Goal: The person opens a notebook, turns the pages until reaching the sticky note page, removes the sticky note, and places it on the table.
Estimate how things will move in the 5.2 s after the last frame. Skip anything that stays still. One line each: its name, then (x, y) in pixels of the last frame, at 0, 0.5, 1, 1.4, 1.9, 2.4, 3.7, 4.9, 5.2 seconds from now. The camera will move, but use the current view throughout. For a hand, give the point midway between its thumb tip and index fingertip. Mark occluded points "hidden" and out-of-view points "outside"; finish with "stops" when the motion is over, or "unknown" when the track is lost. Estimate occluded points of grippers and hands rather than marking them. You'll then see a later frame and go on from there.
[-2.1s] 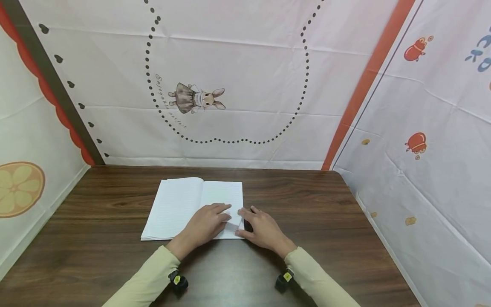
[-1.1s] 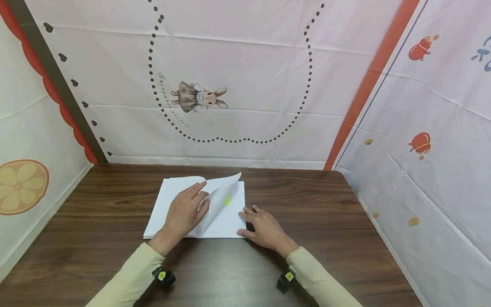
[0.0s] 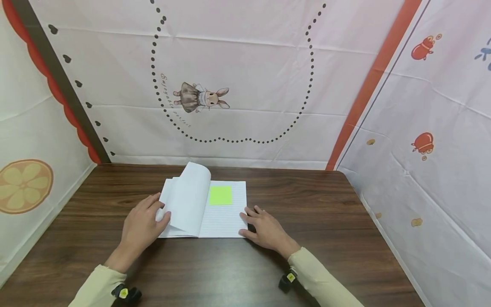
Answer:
left hand: (161, 211) (157, 223) (157, 218) (164, 222) (164, 225) stops

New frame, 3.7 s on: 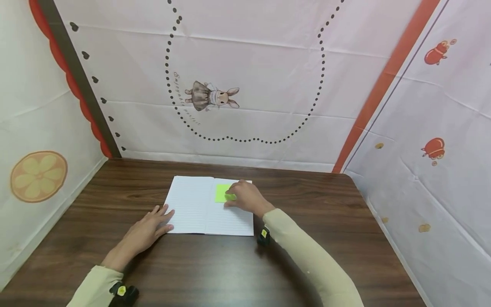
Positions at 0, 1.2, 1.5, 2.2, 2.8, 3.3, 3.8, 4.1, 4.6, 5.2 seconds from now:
neon green sticky note: (224, 193) (223, 193) (222, 193) (221, 191) (223, 190) (224, 186) (231, 188) (244, 186) (260, 190) (266, 196)
right hand: (222, 201) (221, 202) (221, 201) (222, 197) (223, 197) (226, 191) (233, 191) (245, 188) (262, 192) (267, 199)

